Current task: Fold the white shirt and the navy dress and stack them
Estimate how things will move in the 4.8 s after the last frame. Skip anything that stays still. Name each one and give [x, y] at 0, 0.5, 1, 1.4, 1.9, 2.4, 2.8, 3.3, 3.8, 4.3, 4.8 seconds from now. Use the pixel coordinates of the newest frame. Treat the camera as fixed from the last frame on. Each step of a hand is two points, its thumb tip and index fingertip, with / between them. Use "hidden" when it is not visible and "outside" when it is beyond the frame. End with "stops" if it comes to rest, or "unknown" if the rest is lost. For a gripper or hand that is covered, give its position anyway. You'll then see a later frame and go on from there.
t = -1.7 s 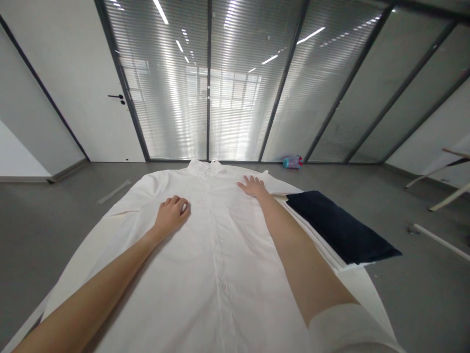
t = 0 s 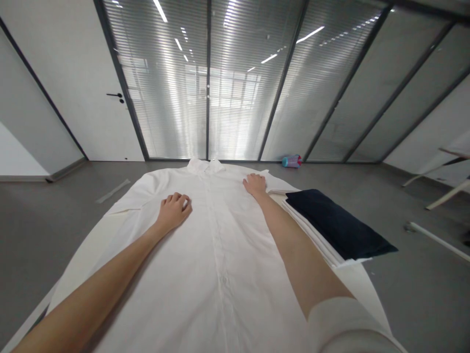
white shirt: [214, 235] [214, 235] [216, 249] [216, 265] [212, 267] [211, 258] [209, 253] [209, 252] [210, 249] [208, 245] [208, 240]
left hand: [189, 205]/[188, 201] [189, 207]/[189, 203] [215, 328]/[222, 283] outside outside outside outside outside outside outside [122, 299]/[126, 281]
right hand: [244, 179]/[247, 179] [233, 205]/[234, 194] [244, 297]/[234, 267] outside outside outside [354, 350]/[327, 322] [366, 350]/[341, 318] [361, 343]/[344, 321] outside/[349, 349] [333, 294]/[327, 300]

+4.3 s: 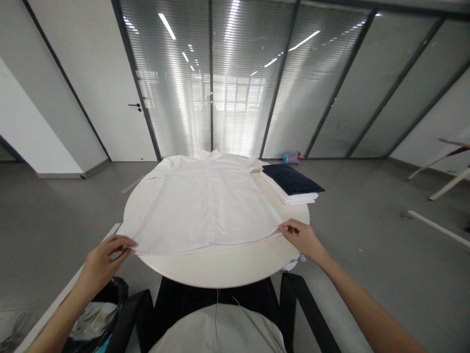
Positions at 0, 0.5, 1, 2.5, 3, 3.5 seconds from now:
left hand: [133, 247]/[135, 247] [165, 196]/[164, 196] [193, 174]/[190, 173] [231, 206]/[230, 195] [219, 214]/[223, 198] [208, 242]/[219, 212]
right hand: [281, 227]/[279, 229] [269, 200]/[271, 209] [233, 176]/[238, 170] [224, 173]/[226, 170] [242, 202]/[238, 192] [269, 227]/[262, 208]

